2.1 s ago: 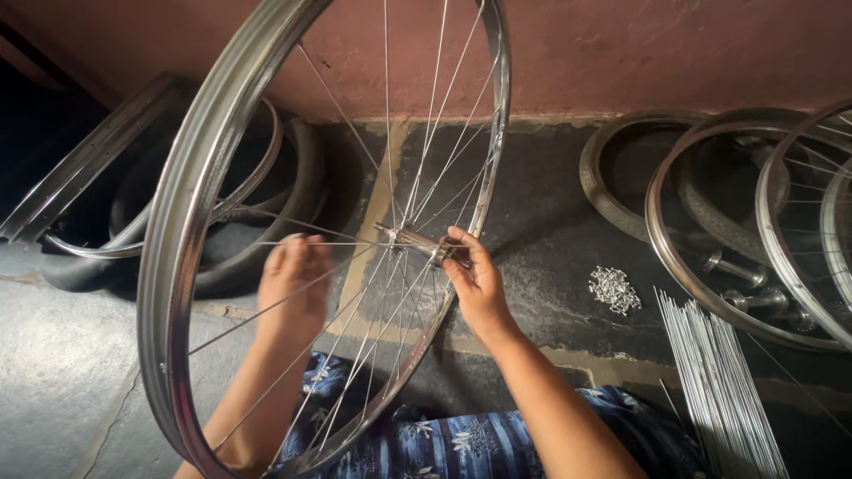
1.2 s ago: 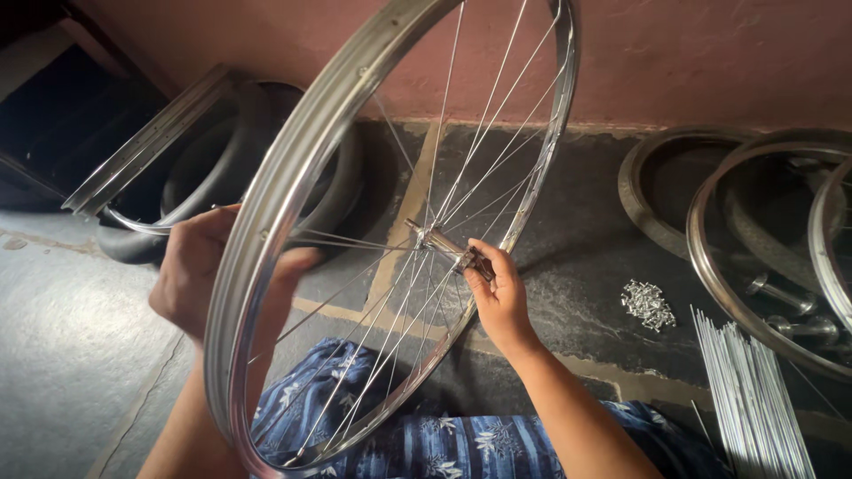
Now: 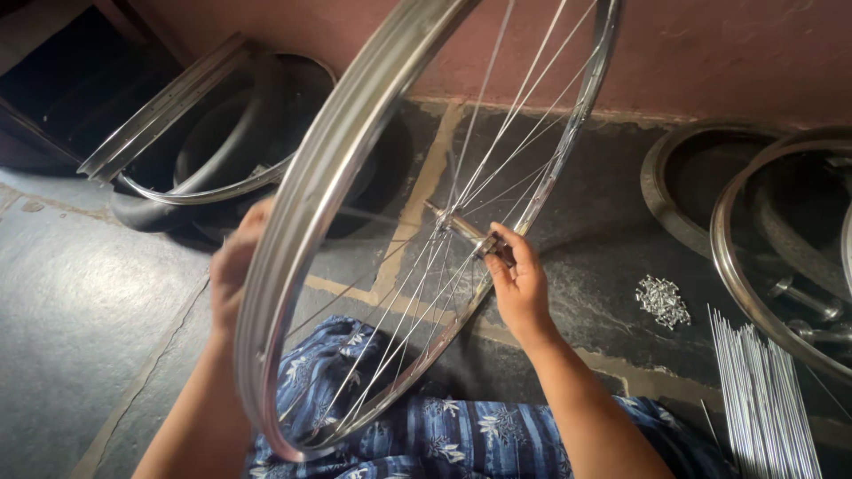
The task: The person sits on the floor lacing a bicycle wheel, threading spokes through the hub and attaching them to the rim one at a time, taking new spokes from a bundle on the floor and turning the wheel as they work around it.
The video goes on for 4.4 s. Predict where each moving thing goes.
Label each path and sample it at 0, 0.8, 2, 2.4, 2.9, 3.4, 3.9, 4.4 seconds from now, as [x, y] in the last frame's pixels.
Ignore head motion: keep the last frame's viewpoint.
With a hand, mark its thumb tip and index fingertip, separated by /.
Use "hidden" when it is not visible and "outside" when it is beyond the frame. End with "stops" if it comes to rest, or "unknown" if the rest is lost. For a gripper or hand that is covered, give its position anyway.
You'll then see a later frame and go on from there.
partly laced bicycle wheel: [459, 226] [425, 227] [403, 277] [385, 289] [373, 304] [327, 293] [299, 309] [278, 319]
left hand: [289, 279]/[290, 244] [220, 375]/[247, 331] [368, 443]/[377, 407] outside/[380, 475] outside [364, 477]/[374, 472] outside/[364, 471] [358, 474]/[377, 462]
right hand: [485, 256]/[492, 227] [686, 292]/[693, 276] outside outside outside outside outside outside

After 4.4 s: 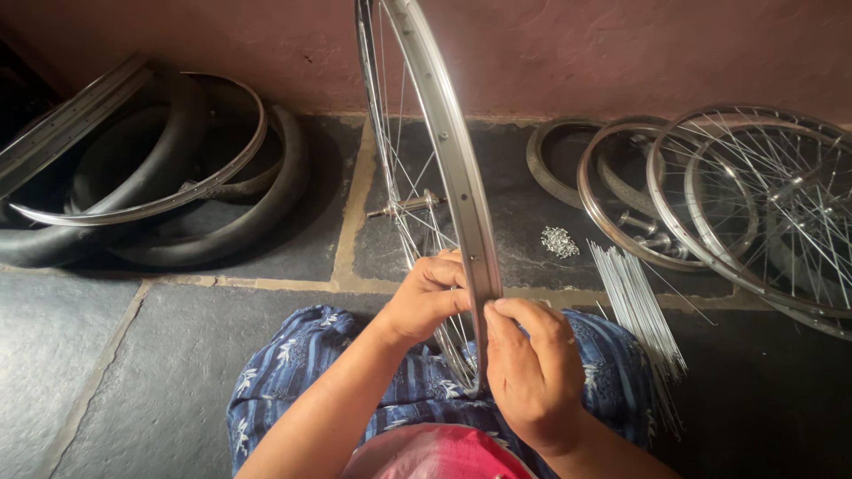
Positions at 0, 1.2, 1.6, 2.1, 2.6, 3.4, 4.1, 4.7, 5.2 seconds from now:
left hand: [476, 303]/[482, 299] [468, 305]/[480, 302] [466, 299]/[479, 300] [462, 305]/[476, 306] [459, 304]/[473, 302] [469, 296]/[477, 289] [472, 301]/[481, 294] [466, 309]/[472, 303] [463, 309]/[471, 303]
right hand: [492, 313]/[491, 305] [490, 333]/[482, 312] [485, 330]/[480, 311] [483, 342]/[515, 303] [483, 346]/[513, 306] [488, 321]/[486, 305] [484, 332]/[481, 307] [484, 330]/[478, 315] [482, 340]/[474, 319]

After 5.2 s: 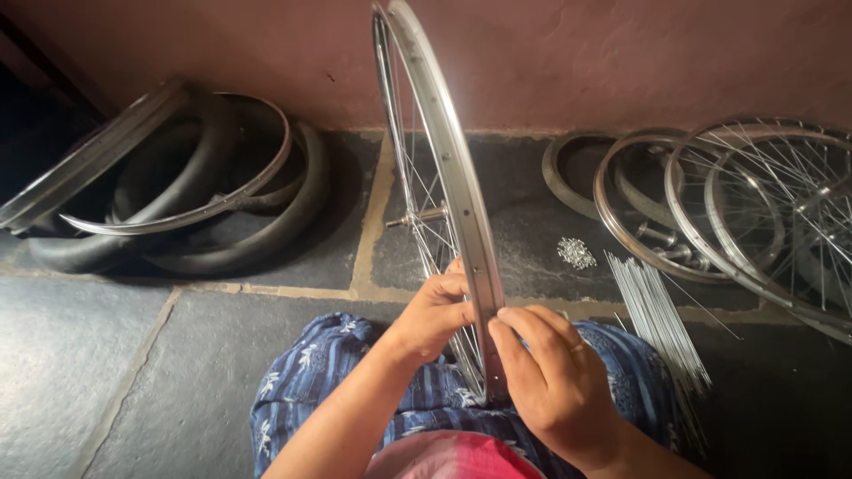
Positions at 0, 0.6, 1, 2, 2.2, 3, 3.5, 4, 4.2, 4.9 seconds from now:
partly laced bicycle wheel: [429, 216] [426, 214] [429, 211] [428, 212] [426, 217] [427, 212] [403, 202] [412, 207] [424, 215] [433, 212]
left hand: [484, 313]/[492, 307] [486, 313]/[497, 315] [481, 310]/[495, 301] [474, 309]/[488, 312] [468, 317]/[482, 319] [433, 283]/[443, 264] [367, 268]/[317, 213] [339, 316]/[313, 241] [339, 348]/[311, 275] [323, 355]/[296, 280]
right hand: [504, 341]/[496, 319] [500, 343]/[494, 322] [493, 324]/[494, 311] [472, 366]/[502, 318] [461, 384]/[494, 323] [437, 371]/[459, 312] [373, 393]/[369, 351] [580, 317]/[583, 303] [659, 334]/[659, 340] [664, 351]/[667, 355]

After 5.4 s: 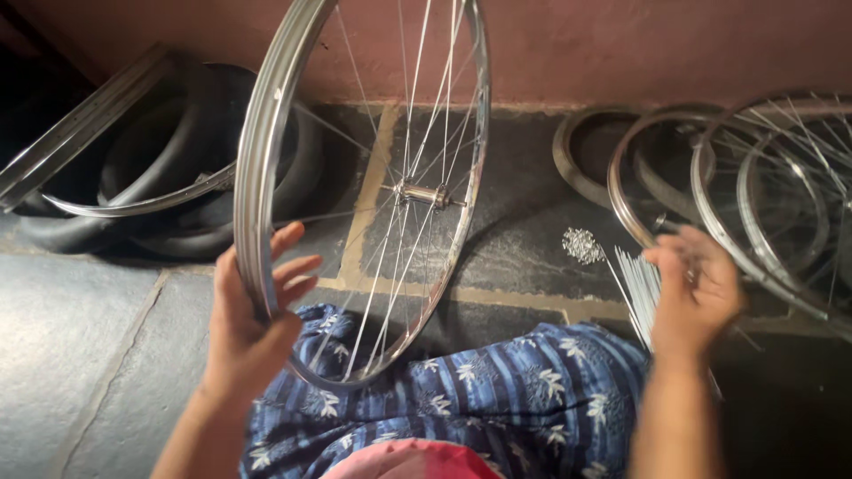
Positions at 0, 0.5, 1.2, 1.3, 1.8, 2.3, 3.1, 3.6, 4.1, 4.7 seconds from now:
partly laced bicycle wheel: [418, 194] [415, 173] [417, 174] [418, 173] [423, 177] [429, 177] [430, 183] [404, 199] [397, 202] [371, 200]
thin metal spoke: hidden [537, 198] [521, 204] [520, 204] [529, 202] [528, 209] [430, 186] [406, 198] [335, 191] [310, 138]
left hand: [285, 321]/[257, 235] [244, 270]/[217, 177] [238, 272]/[211, 177] [241, 274]/[215, 180] [244, 278]/[219, 185] [250, 276]/[228, 181] [272, 289]/[248, 212] [299, 190]/[319, 187] [265, 160]/[280, 144] [314, 77]/[266, 85]
right hand: [675, 256]/[685, 241] [650, 230]/[614, 222] [611, 219]/[579, 216] [610, 220]/[579, 215] [627, 223]/[595, 221] [623, 223]/[591, 222] [469, 204]/[477, 193] [401, 197]/[425, 172] [392, 201]/[422, 168] [371, 200]/[399, 164]

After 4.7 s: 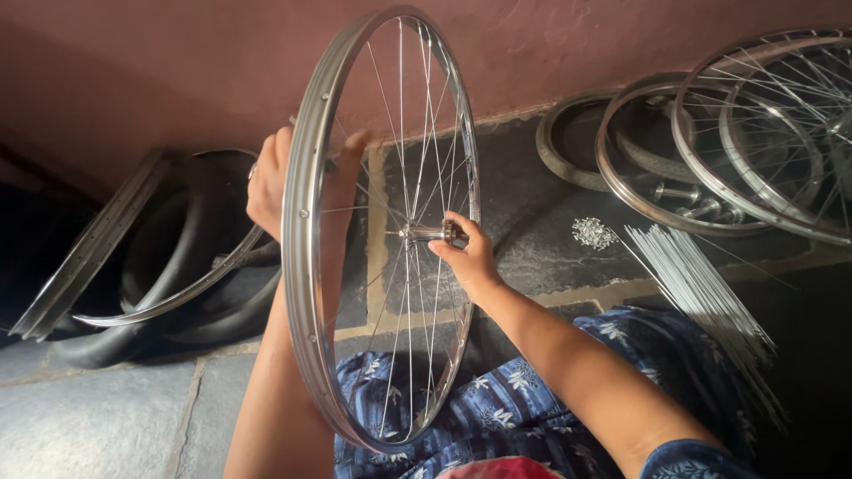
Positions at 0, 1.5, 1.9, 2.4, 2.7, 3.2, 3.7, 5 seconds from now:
partly laced bicycle wheel: [423, 233] [436, 237] [433, 237] [438, 226] [443, 196] [450, 175] [461, 169] [450, 244]
thin metal spoke: [363, 190] hidden hidden hidden [378, 191] [387, 172] [401, 169] hidden
left hand: [358, 136]/[317, 154] [384, 414]/[359, 368] [398, 435]/[408, 409] [329, 305]/[339, 259] [322, 235]/[337, 193] [323, 215]/[346, 173] [343, 204]/[362, 168] [485, 299]/[504, 270]
right hand: [418, 234]/[433, 194] [446, 249]/[441, 240] [446, 252]/[438, 240] [515, 227]/[516, 184] [577, 237]/[585, 223] [587, 231]/[593, 222] [594, 228]/[598, 229] [538, 426]/[529, 419]

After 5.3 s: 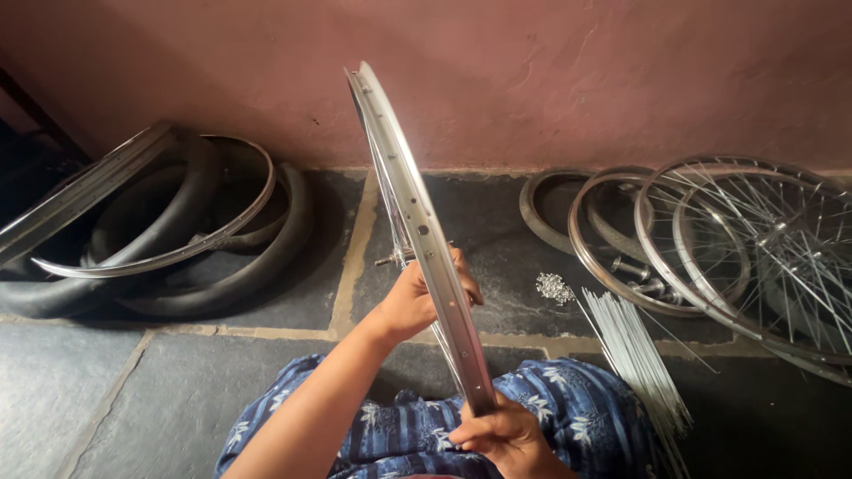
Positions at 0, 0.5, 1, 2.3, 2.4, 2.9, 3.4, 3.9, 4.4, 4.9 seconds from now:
left hand: [467, 302]/[473, 292] [470, 304]/[477, 303] [481, 297]/[488, 298] [475, 301]/[486, 295] [473, 296]/[486, 297] [474, 292]/[491, 292] [473, 303]/[488, 300] [471, 313]/[486, 303] [467, 302]/[494, 302] [405, 312]/[351, 244]
right hand: [462, 447]/[455, 437] [487, 444]/[481, 441] [545, 347]/[547, 326] [491, 323]/[484, 302] [493, 323]/[482, 303] [500, 324]/[486, 302] [508, 354]/[533, 322] [510, 364]/[533, 329] [500, 370]/[505, 327] [368, 421]/[368, 376]

